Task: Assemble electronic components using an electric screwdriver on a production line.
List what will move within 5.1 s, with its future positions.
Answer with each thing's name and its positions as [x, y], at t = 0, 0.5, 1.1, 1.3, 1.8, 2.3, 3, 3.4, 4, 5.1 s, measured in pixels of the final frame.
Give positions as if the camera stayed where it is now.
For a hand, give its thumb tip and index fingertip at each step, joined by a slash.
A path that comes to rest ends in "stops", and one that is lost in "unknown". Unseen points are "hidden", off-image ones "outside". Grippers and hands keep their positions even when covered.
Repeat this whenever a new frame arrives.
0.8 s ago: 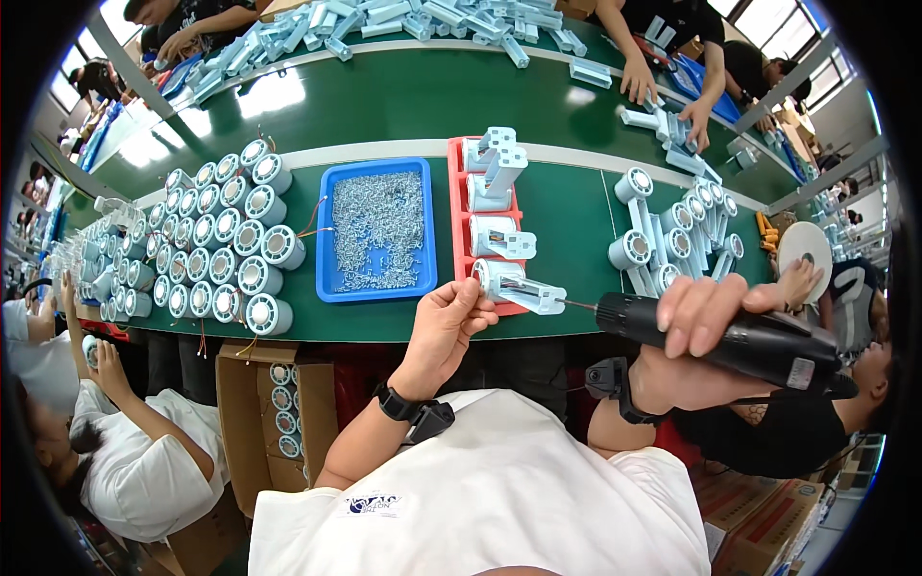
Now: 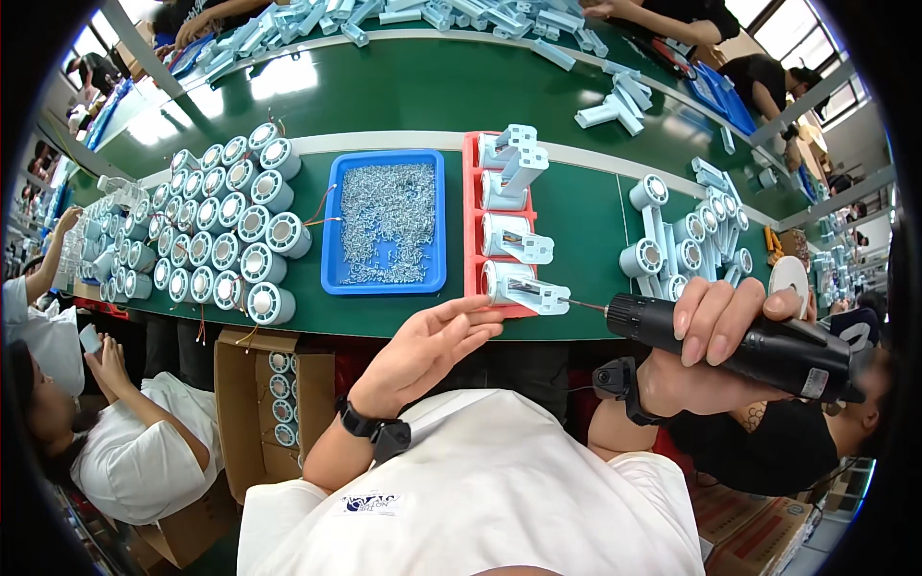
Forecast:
black electric screwdriver: [732, 341] [705, 325] [719, 337] [721, 324] [724, 338] [710, 339] [823, 312] [705, 206] [718, 160] [718, 160]
bunch of four light blue fan housings: [516, 219] [516, 219] [516, 219] [516, 219] [516, 219] [516, 219] [516, 219] [516, 219] [516, 219] [550, 191]
left hand: [468, 306]/[490, 303] [443, 313]/[461, 323] [469, 286]/[483, 286] [474, 283]/[489, 282] [475, 316]/[493, 316] [492, 307]/[513, 313] [452, 285]/[475, 284] [400, 217]/[416, 205] [397, 242]/[415, 200] [506, 302]/[495, 224]
right hand: [801, 386]/[775, 304] [783, 374]/[726, 297] [803, 388]/[766, 299] [804, 363]/[775, 287] [800, 379]/[772, 295] [762, 379]/[712, 327] [876, 341]/[858, 260] [741, 238]/[718, 182] [489, 193]/[551, 128] [597, 128]/[608, 107]

